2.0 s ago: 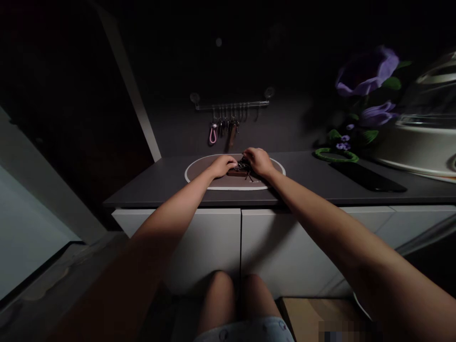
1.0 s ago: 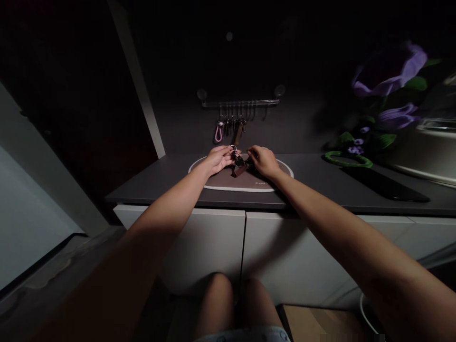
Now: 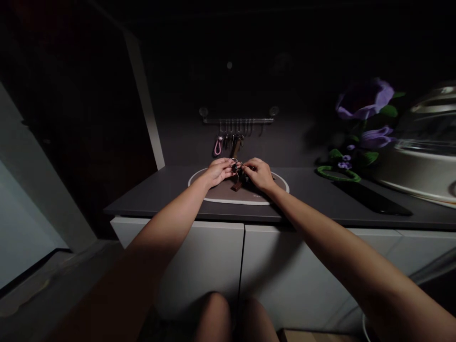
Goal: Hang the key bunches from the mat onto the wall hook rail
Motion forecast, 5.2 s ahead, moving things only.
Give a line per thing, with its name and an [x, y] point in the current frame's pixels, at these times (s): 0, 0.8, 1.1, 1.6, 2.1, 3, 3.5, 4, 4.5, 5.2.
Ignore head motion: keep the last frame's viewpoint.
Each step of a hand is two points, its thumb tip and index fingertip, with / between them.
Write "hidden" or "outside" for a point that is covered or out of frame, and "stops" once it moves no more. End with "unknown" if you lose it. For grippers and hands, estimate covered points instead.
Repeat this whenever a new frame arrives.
keys with dark brown fob: [237, 176] [243, 159] [250, 150] [248, 141] [245, 141] [244, 146] stops
left hand: [232, 161]/[233, 162] [238, 161]/[238, 160] [237, 161]/[237, 161] [233, 162]/[232, 163] [233, 162]/[232, 164] [232, 163]/[231, 164] [237, 167]/[236, 167] [243, 161]/[243, 160] [248, 162]/[247, 161] [244, 167]/[245, 165]
right hand: [244, 166]/[242, 168] [249, 148]/[249, 149] [252, 136]/[253, 138] [249, 129]/[250, 129] [248, 130]/[249, 132] [246, 142]/[248, 138] [250, 149]/[250, 141] [256, 147]/[256, 142] [260, 153]/[260, 151] [253, 168]/[254, 171]

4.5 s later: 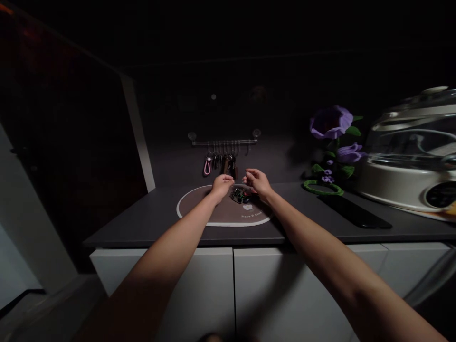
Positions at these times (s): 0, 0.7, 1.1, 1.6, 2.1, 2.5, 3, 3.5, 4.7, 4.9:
keys with black fob: hidden [235, 198] [235, 198] [235, 198] [235, 198] [235, 198] [236, 196] [234, 189] [228, 189] [229, 188]
left hand: [234, 181]/[234, 180] [231, 185]/[232, 184] [229, 185]/[230, 184] [227, 184]/[228, 182] [225, 183]/[227, 182] [226, 184]/[227, 182] [226, 183]/[227, 181] [232, 182]/[233, 180] [226, 176]/[227, 171] [227, 176]/[228, 172]
right hand: [246, 172]/[246, 170] [241, 186]/[242, 189] [243, 190]/[242, 191] [241, 191]/[239, 190] [243, 197]/[238, 192] [243, 200]/[236, 195] [243, 192]/[239, 187] [240, 184]/[241, 178] [237, 184]/[235, 180] [235, 181]/[235, 178]

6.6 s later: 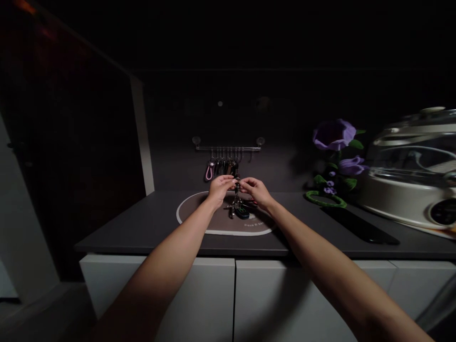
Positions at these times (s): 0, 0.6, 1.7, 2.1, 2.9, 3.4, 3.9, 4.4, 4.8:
keys with black fob: [237, 191] [241, 175] [237, 172] stops
large key bunch with green tag: [241, 212] [241, 212] [241, 212] [241, 212] [240, 209] [239, 209] [237, 206] [235, 202] [233, 198]
left hand: [237, 180]/[233, 178] [228, 177]/[227, 181] [225, 178]/[226, 181] [226, 179]/[226, 181] [236, 197]/[241, 196] [234, 197]/[238, 197] [233, 191]/[236, 191] [232, 185]/[235, 183] [231, 181]/[232, 180]
right hand: [240, 183]/[240, 183] [243, 160]/[245, 165] [239, 157]/[240, 161] [240, 163]/[242, 164] [247, 193]/[244, 190] [247, 195]/[241, 192] [242, 194]/[238, 192] [243, 190]/[239, 186] [239, 190]/[239, 188]

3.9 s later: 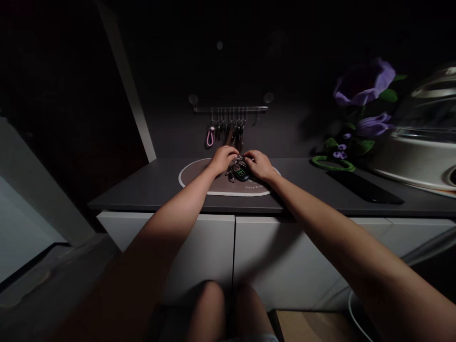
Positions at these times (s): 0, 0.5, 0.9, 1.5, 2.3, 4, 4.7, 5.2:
large key bunch with green tag: [239, 170] [238, 165] [235, 162] [238, 161] [240, 160] hidden [251, 132] [249, 134]
left hand: [236, 156]/[240, 155] [236, 149]/[238, 147] [234, 145]/[236, 144] [239, 144]/[237, 143] [238, 145]/[236, 143] [229, 144]/[230, 142] stops
right hand: [246, 158]/[242, 157] [246, 154]/[243, 150] [243, 154]/[242, 152] [244, 148]/[245, 152] [250, 143]/[247, 145] unknown

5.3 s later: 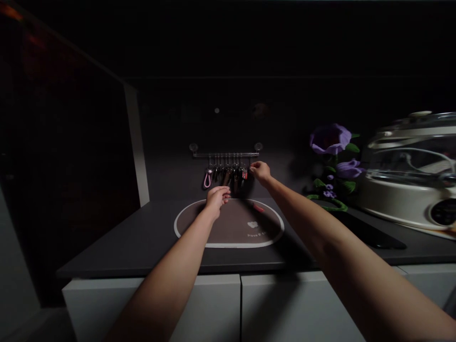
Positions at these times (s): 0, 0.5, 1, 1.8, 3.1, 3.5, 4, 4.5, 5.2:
key with red tag: [258, 208] [256, 208] [254, 208] [250, 212] [244, 206] [247, 205] [255, 187] [254, 170] [254, 174]
left hand: [229, 190]/[228, 188] [237, 195]/[236, 195] [242, 204]/[240, 204] [240, 206]/[241, 206] [243, 196]/[241, 196] [246, 197]/[245, 198] [239, 201]/[239, 204] stops
right hand: [251, 169]/[250, 167] [252, 185]/[253, 185] [257, 204]/[255, 203] [247, 206]/[248, 207] [245, 199]/[247, 198] [248, 197]/[249, 198] [254, 178]/[258, 181] [254, 163]/[254, 165] [252, 168]/[254, 170]

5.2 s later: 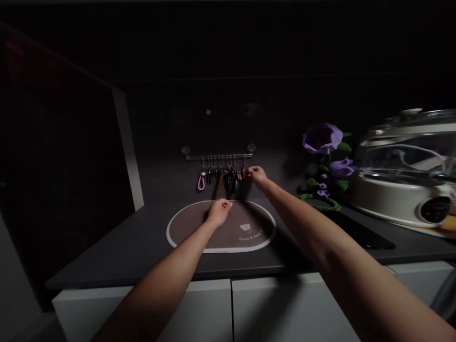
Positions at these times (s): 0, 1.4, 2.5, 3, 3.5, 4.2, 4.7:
keys with pink loop strap: [202, 181] [202, 181] [214, 177] hidden hidden [189, 215] hidden
keys with long brown strap: [220, 183] [220, 183] [224, 186] [224, 169] [220, 182] [211, 215] hidden
small dark key bunch: [211, 177] [211, 177] [218, 173] hidden hidden [202, 216] hidden
keys with dark brown fob: [227, 182] [227, 182] [230, 182] [229, 165] [227, 181] [221, 218] hidden
keys with black fob: [232, 182] [232, 182] [233, 181] [232, 163] [232, 179] [232, 213] hidden
large key bunch with green tag: [238, 178] [238, 178] [236, 177] [235, 161] [237, 176] [241, 213] [241, 213]
left hand: [231, 204]/[231, 207] [212, 218]/[196, 190] [208, 166]/[216, 172] unknown
right hand: [245, 169]/[247, 171] [233, 218]/[238, 188] [241, 168]/[237, 168] [243, 154]/[237, 156] unknown

